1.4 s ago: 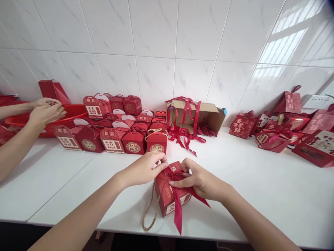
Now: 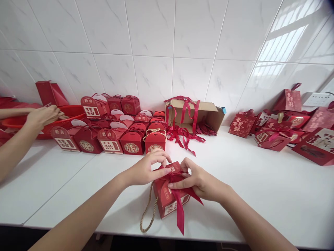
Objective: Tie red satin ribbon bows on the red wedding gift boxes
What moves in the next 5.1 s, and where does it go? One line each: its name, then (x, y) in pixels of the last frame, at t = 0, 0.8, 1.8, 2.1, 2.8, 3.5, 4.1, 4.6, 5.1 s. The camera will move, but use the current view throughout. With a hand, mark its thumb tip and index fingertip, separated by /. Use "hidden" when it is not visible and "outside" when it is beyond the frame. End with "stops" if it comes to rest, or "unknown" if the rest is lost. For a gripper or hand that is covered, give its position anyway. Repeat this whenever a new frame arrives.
red gift box with rope handle and bow: (172, 191) (173, 191) (174, 191) (174, 191) (174, 192) (172, 194) (171, 194) (188, 172) (292, 162)
left hand: (171, 170)/(162, 173) (176, 174)/(167, 177) (177, 173)/(167, 178) (177, 177)/(172, 177) (178, 179)/(172, 180) (175, 176)/(158, 179) (164, 186)/(162, 164) (140, 193)/(139, 180) (140, 198)/(143, 193)
right hand: (181, 186)/(169, 189) (188, 172)/(185, 175) (188, 170)/(187, 167) (189, 169)/(194, 168) (190, 172)/(197, 168) (190, 174)/(199, 167) (202, 203)/(186, 154) (205, 193)/(200, 139) (282, 152)/outside

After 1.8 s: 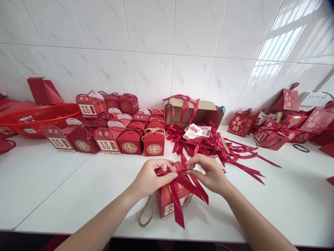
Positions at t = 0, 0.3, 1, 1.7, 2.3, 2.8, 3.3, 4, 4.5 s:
red gift box with rope handle and bow: (174, 193) (174, 193) (173, 194) (171, 196) (171, 196) (188, 173) (291, 161) (301, 162) (301, 162)
white illustrated wedding card: (217, 162) (217, 162) (217, 162) (217, 162) (217, 162) (217, 162) (217, 162) (219, 158) (219, 144)
left hand: (177, 174)/(167, 179) (177, 178)/(171, 179) (178, 180)/(172, 181) (174, 177)/(157, 181) (164, 188)/(162, 165) (139, 195)/(137, 180) (138, 200)/(142, 194) (188, 141)/(192, 134) (192, 126)/(190, 126)
right hand: (188, 171)/(187, 168) (189, 169)/(194, 168) (190, 173)/(197, 168) (190, 175)/(199, 167) (203, 205)/(186, 154) (206, 195)/(201, 139) (281, 152)/outside (204, 163)/(205, 154) (206, 153)/(211, 147)

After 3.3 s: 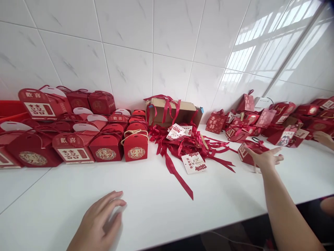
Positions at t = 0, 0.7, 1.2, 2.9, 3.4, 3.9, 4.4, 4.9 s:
white illustrated wedding card: (194, 163) (195, 162) (197, 159) hidden (191, 102) (185, 110) (158, 174) (157, 181)
stack of white wedding cards: (180, 132) (185, 129) (180, 130) hidden (196, 88) (191, 91) (152, 183) (148, 188)
white printed wedding card: hidden hidden hidden (187, 120) (204, 93) hidden hidden hidden
bunch of red satin ribbons: hidden hidden hidden hidden hidden hidden (167, 138) (172, 130)
left hand: (119, 215)/(123, 207) (173, 143)/(176, 136) (175, 128)/(173, 128) unknown
right hand: (246, 146)/(282, 148) (188, 163)/(188, 154) (189, 153)/(193, 147) (191, 123)/(191, 124) (205, 105)/(207, 105) (212, 108)/(216, 106) (172, 145)/(165, 133) unknown

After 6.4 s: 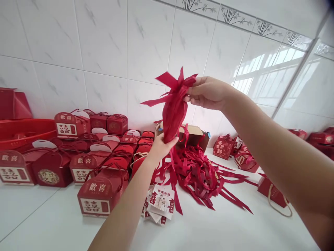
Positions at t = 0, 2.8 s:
bunch of red satin ribbons: (174, 112) (152, 156)
left hand: (178, 136)/(177, 138) (167, 135)/(167, 134)
right hand: (183, 90)/(183, 90) (198, 119)/(198, 116)

